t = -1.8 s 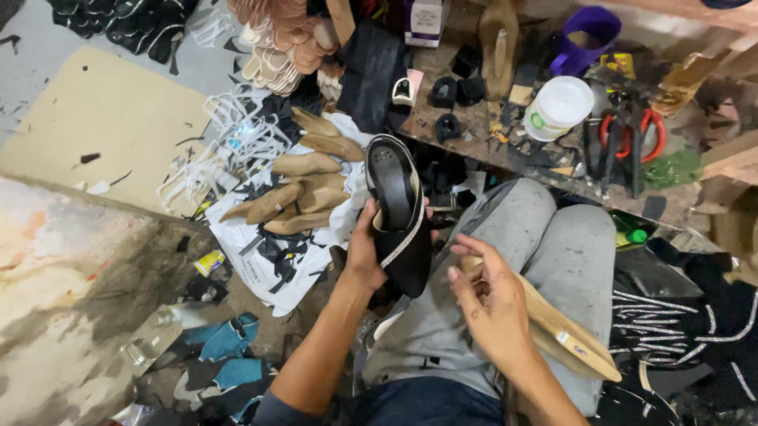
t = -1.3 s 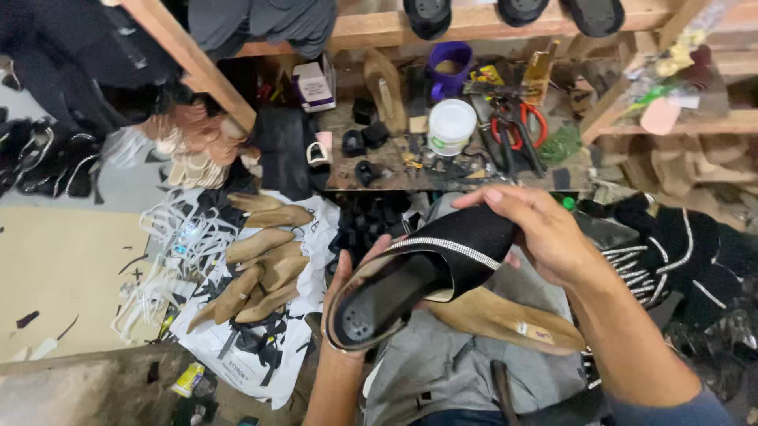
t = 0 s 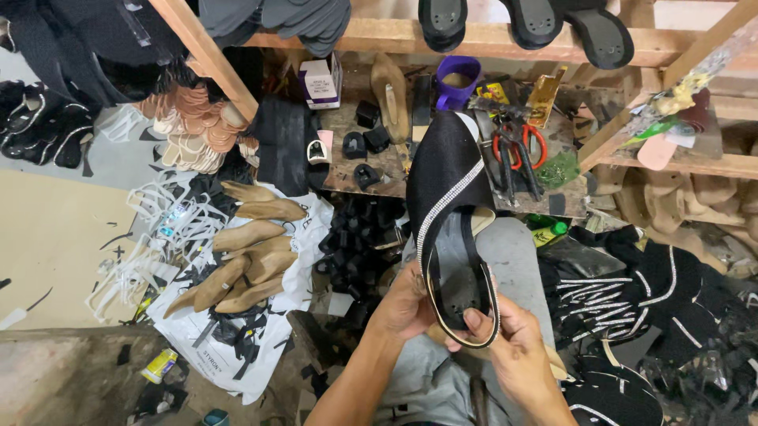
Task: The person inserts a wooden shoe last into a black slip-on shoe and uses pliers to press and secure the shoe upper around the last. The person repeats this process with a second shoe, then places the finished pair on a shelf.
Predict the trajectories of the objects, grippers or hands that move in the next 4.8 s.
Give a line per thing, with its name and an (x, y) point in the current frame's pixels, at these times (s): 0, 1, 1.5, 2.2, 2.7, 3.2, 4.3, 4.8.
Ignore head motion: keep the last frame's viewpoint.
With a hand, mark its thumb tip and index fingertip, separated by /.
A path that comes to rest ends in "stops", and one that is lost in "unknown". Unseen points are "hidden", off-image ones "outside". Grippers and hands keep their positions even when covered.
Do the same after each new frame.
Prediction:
black slingback shoe with rhinestone trim: (451, 225) (450, 226) (445, 227) (431, 233) (413, 209) (491, 198) outside outside
left hand: (426, 277)/(465, 266) (415, 270)/(479, 259) (414, 256)/(467, 248) (405, 253)/(440, 240) (381, 251)/(423, 224) (420, 236)/(446, 206) (441, 238)/(440, 208) (416, 236)/(419, 220)
right hand: (467, 315)/(456, 308) (471, 321)/(459, 312) (479, 311)/(462, 306) (452, 311)/(485, 247) (481, 297)/(507, 259) (514, 286)/(511, 266) outside (493, 293)/(476, 249)

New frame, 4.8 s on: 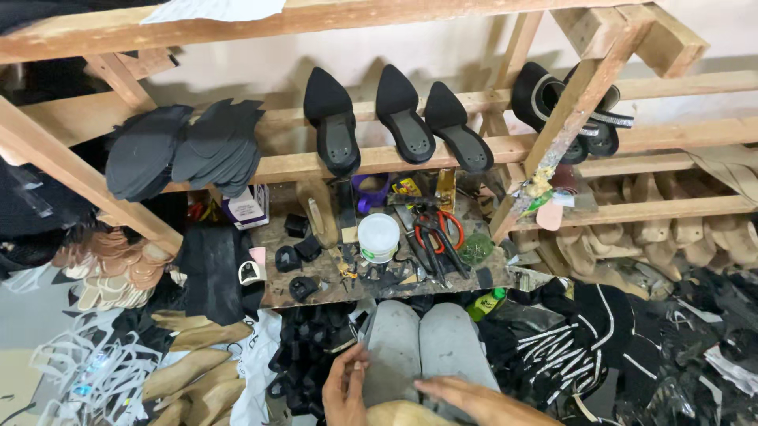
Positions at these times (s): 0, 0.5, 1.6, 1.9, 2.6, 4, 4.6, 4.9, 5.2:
black slingback shoe with rhinestone trim: (598, 116) (598, 116) (598, 116) (598, 116) (641, 125) outside hidden hidden hidden
wooden shoe last: (400, 415) (400, 415) (400, 415) (400, 415) (400, 415) hidden (449, 404) (406, 412) (397, 417)
black pointed shoe sole: (457, 125) (447, 117) (316, 375) (333, 379) (329, 368) (298, 374) (355, 382) (359, 358) (351, 365)
left hand: (361, 351)/(362, 332) (373, 362)/(377, 345) (294, 348)/(338, 329) (323, 365)/(345, 335) (348, 323)/(373, 314) (272, 338)/(306, 311) (305, 366)/(351, 333) (333, 387)/(380, 340) (322, 391)/(390, 352)
right hand: (444, 408)/(417, 362) (450, 148)/(459, 114) (466, 333)/(463, 302) (580, 145)/(566, 159) (631, 193)/(618, 188) (442, 284)/(435, 249) outside/(452, 372) outside/(435, 388) outside/(425, 398)

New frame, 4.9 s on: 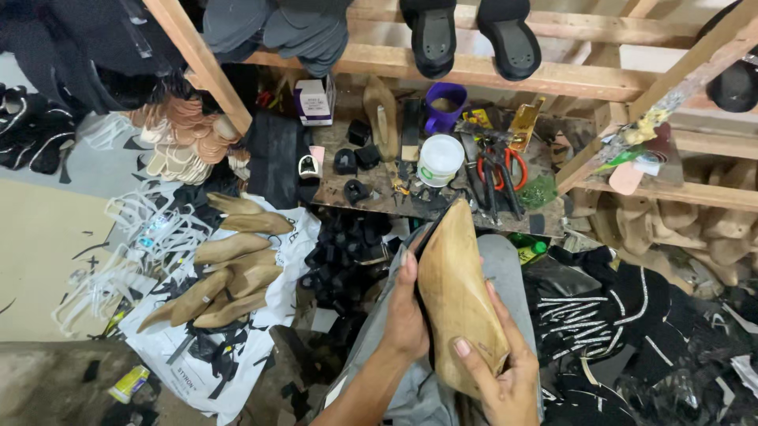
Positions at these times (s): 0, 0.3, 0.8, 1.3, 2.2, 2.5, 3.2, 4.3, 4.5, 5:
wooden shoe last: (459, 296) (447, 301) (446, 298) (414, 259) (438, 273) (470, 287) (474, 283) (465, 243) (463, 235) (474, 228)
black pointed shoe sole: (419, 246) (407, 254) (406, 258) (399, 255) (387, 252) (435, 257) (435, 249) (453, 254) (452, 248) (462, 249)
left hand: (402, 255)/(448, 231) (387, 260)/(451, 248) (443, 284)/(450, 251) (378, 210)/(415, 206) (423, 255)/(424, 226) (474, 282)/(451, 236) (475, 275)/(456, 237) (483, 287)/(512, 260) (504, 265)/(509, 222) (433, 260)/(430, 213)
right hand: (459, 343)/(486, 289) (446, 349)/(475, 294) (443, 344)/(475, 289) (413, 337)/(445, 269) (432, 341)/(451, 309) (445, 349)/(459, 314) (447, 350)/(456, 323) (521, 290)/(523, 268) (515, 297)/(510, 261) (504, 296)/(465, 253)

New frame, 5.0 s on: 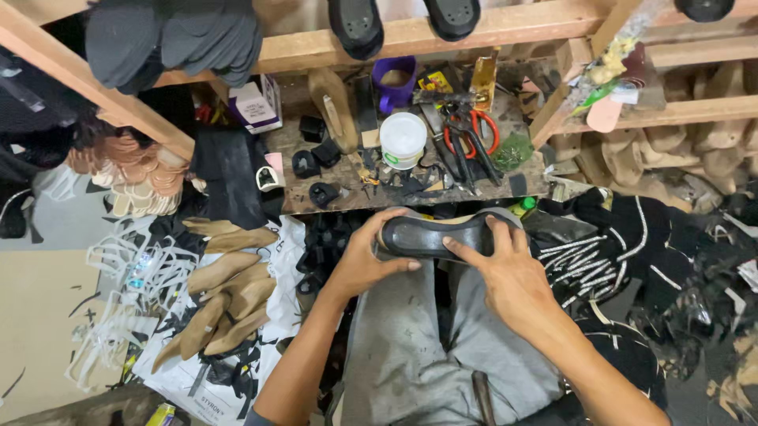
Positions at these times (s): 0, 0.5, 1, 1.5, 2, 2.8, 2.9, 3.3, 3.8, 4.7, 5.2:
wooden shoe last: (448, 222) (431, 226) (439, 224) (426, 228) (432, 228) (424, 238) (425, 239) (422, 241) (411, 239) (422, 247) (422, 243)
black pointed shoe sole: (444, 238) (434, 245) (444, 242) (440, 243) (443, 244) (420, 244) (421, 244) (412, 247) (397, 246) (413, 251) (406, 250)
left hand: (415, 258)/(402, 207) (403, 269)/(399, 227) (407, 267)/(404, 224) stops
right hand: (498, 276)/(449, 241) (484, 265)/(451, 238) (506, 141)/(499, 137) (501, 143)/(503, 137) (491, 140)/(492, 138) (408, 235)/(405, 227) (407, 232)/(406, 224) (399, 233)/(399, 227) (398, 242)/(392, 234) (409, 236)/(406, 226) (396, 234)/(399, 229)

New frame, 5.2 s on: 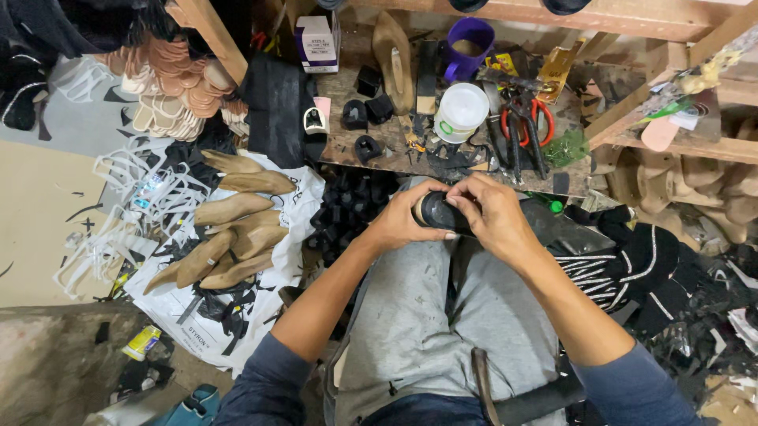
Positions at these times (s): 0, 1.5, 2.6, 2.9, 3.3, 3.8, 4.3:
wooden shoe last: (474, 213) (482, 205) (474, 205) (474, 209) (473, 206) (487, 203) (543, 290)
black pointed shoe sole: (456, 217) (489, 222) (477, 220) (467, 216) (461, 213) (496, 222) (506, 234)
metal hammer tool with black handle: (497, 402) (503, 321) (526, 221) (500, 221) (488, 213) (513, 319) hidden
left hand: (455, 238)/(453, 191) (449, 241)/(452, 194) (446, 237)/(448, 192) (446, 234)/(444, 190) (447, 233)/(448, 190) (443, 233)/(455, 190) (559, 291)/(553, 213)
right hand: (451, 198)/(455, 194) (520, 346)/(513, 310) (499, 251)/(504, 229) (479, 245)/(488, 229) (474, 248)/(478, 236) (521, 335)/(515, 311) (491, 341)/(564, 300)

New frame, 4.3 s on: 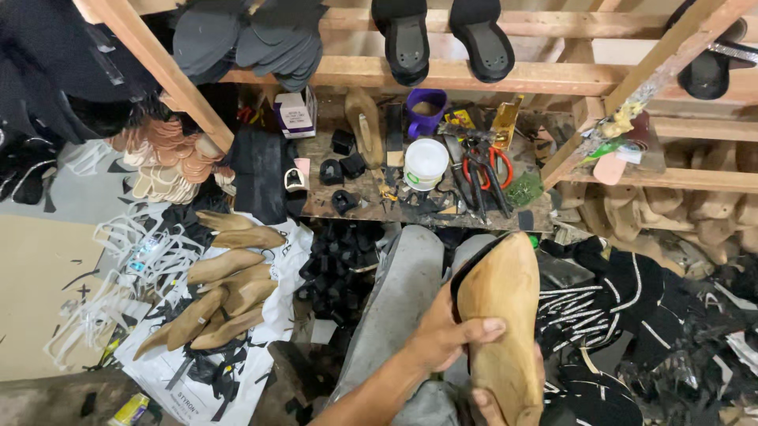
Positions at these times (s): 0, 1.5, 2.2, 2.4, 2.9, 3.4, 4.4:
wooden shoe last: (503, 325) (426, 296) (429, 366) (438, 387) (450, 289) (434, 269) (419, 269)
black pointed shoe sole: (464, 275) hidden (405, 300) (421, 318) hidden hidden hidden
left hand: (502, 325)/(497, 253) (393, 235)/(408, 217) (422, 327)/(438, 280) (437, 352)/(454, 305) (364, 270)/(373, 247) (372, 264)/(378, 255) (398, 284)/(424, 244)
right hand: (468, 382)/(531, 334) (429, 386)/(482, 301) (473, 333)/(475, 282) (442, 344)/(435, 309) (518, 260)/(512, 262) (489, 261)/(487, 276) (599, 425)/outside

